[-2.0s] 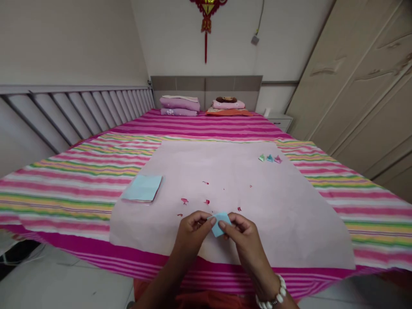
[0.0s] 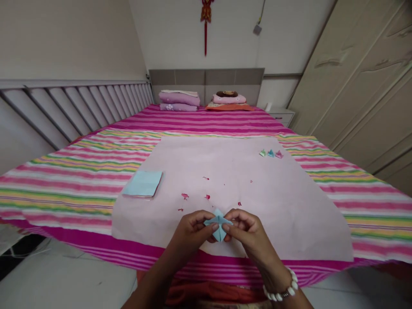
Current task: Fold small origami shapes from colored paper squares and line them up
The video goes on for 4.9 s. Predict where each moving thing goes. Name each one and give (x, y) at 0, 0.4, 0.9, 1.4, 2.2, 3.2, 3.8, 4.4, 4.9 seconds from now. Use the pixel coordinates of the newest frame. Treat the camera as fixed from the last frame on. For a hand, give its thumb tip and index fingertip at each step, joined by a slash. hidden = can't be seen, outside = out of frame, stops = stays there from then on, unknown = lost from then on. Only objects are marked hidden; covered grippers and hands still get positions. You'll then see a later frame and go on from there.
light blue origami boat: (219, 225) (220, 222) (219, 219) (218, 210) (225, 215) (224, 224) (220, 223) (217, 212) (223, 224)
left hand: (220, 224)/(221, 224) (217, 224)/(221, 222) (214, 215)/(217, 210) (219, 214)/(218, 223) (218, 213)/(221, 221) (221, 220)/(218, 223) (219, 213)/(220, 220) (218, 214)/(215, 225) (218, 224)/(215, 232)
right hand: (224, 225)/(225, 222) (228, 223)/(227, 221) (222, 221)/(224, 214) (229, 215)/(229, 200) (229, 217)/(231, 218) (228, 223)/(226, 219) (221, 219)/(225, 224) (225, 218)/(229, 224) (225, 216)/(225, 225)

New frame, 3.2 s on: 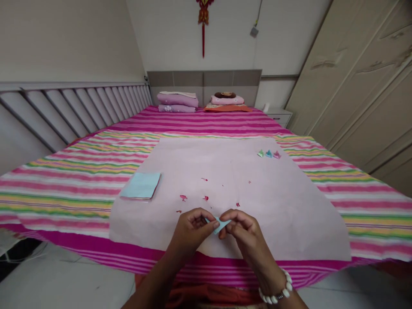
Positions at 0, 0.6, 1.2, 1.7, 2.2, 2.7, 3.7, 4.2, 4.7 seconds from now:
light blue origami boat: (221, 226) (217, 224) (215, 213) (221, 226) (222, 220) (218, 223) (221, 220) (221, 224) (222, 227)
left hand: (219, 222)/(215, 224) (217, 215)/(218, 222) (216, 216)/(213, 226) (215, 225)/(213, 234) (222, 224)/(222, 217) (216, 224)/(219, 212) (218, 221)/(219, 222) (221, 225)/(216, 235) (221, 226)/(218, 218)
right hand: (226, 224)/(223, 220) (219, 220)/(223, 226) (222, 219)/(226, 226) (222, 217)/(223, 227) (219, 220)/(215, 217) (223, 222)/(219, 219) (219, 219)/(221, 216) (224, 218)/(225, 198) (224, 217)/(226, 194)

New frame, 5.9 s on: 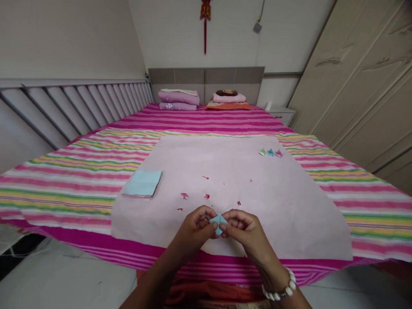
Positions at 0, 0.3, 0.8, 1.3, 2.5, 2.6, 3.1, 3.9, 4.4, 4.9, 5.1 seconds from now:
left hand: (221, 221)/(217, 221) (219, 222)/(215, 221) (218, 221)/(219, 224) (220, 224)/(214, 212) (218, 225)/(221, 216) (218, 225)/(220, 215) (214, 221)/(219, 220) (217, 224)/(221, 221) (215, 223)/(213, 235) (216, 215)/(211, 227) (217, 211)/(213, 225)
right hand: (219, 226)/(220, 220) (219, 225)/(219, 220) (223, 223)/(222, 220) (219, 223)/(220, 215) (220, 223)/(227, 213) (220, 223)/(227, 213) (218, 223)/(222, 210) (221, 221)/(224, 225) (219, 221)/(222, 228) (220, 214)/(225, 227) (225, 209)/(221, 215)

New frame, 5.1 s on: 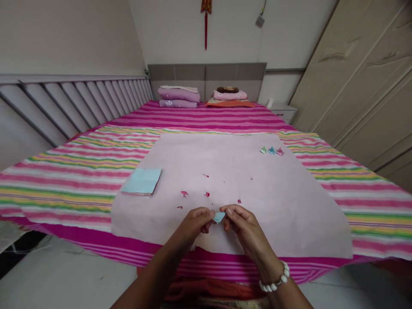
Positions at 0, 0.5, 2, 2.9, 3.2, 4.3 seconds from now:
light blue origami boat: (219, 217) (223, 203) (225, 185) stops
left hand: (217, 210)/(214, 223) (219, 196)/(219, 212) (222, 189)/(224, 191) (217, 188)/(217, 190) (218, 189)/(217, 190) (218, 193)/(222, 193)
right hand: (226, 208)/(221, 213) (228, 206)/(227, 201) (227, 186)/(225, 189) (225, 190)/(223, 191) (225, 190)/(224, 192) (226, 194)/(226, 194)

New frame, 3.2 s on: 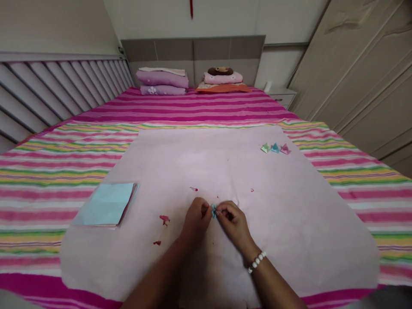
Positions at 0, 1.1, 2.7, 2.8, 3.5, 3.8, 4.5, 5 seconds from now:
light blue origami boat: (214, 210) (216, 211) (257, 148) stops
right hand: (218, 211)/(217, 213) (220, 215)/(220, 218) (255, 146)/(256, 145) (251, 152)/(253, 152) (206, 274)/(204, 258) (206, 272)/(206, 257) stops

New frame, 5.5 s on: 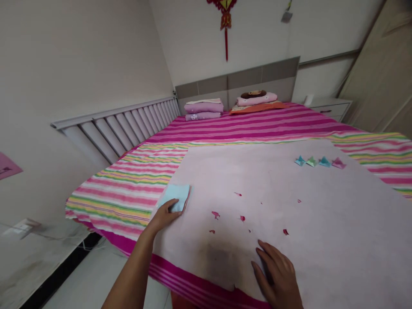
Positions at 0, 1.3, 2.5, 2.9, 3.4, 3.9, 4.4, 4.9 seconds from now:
light blue paper sheet: (174, 197) (173, 194) (176, 185) (238, 213) (266, 236) (257, 232) (257, 236) (249, 236)
left hand: (181, 211)/(179, 200) (181, 200)/(178, 199) (168, 190)/(170, 193) (226, 215)/(230, 215) (249, 239)/(234, 214) (239, 223)/(244, 224) (249, 232)/(251, 240) (246, 232)/(247, 238)
right hand: (256, 264)/(256, 251) (256, 263)/(256, 250) (256, 263)/(256, 249) (257, 241)/(252, 226) (269, 235)/(268, 235) (275, 239)/(273, 234) (271, 242)/(270, 243) (274, 268)/(273, 229)

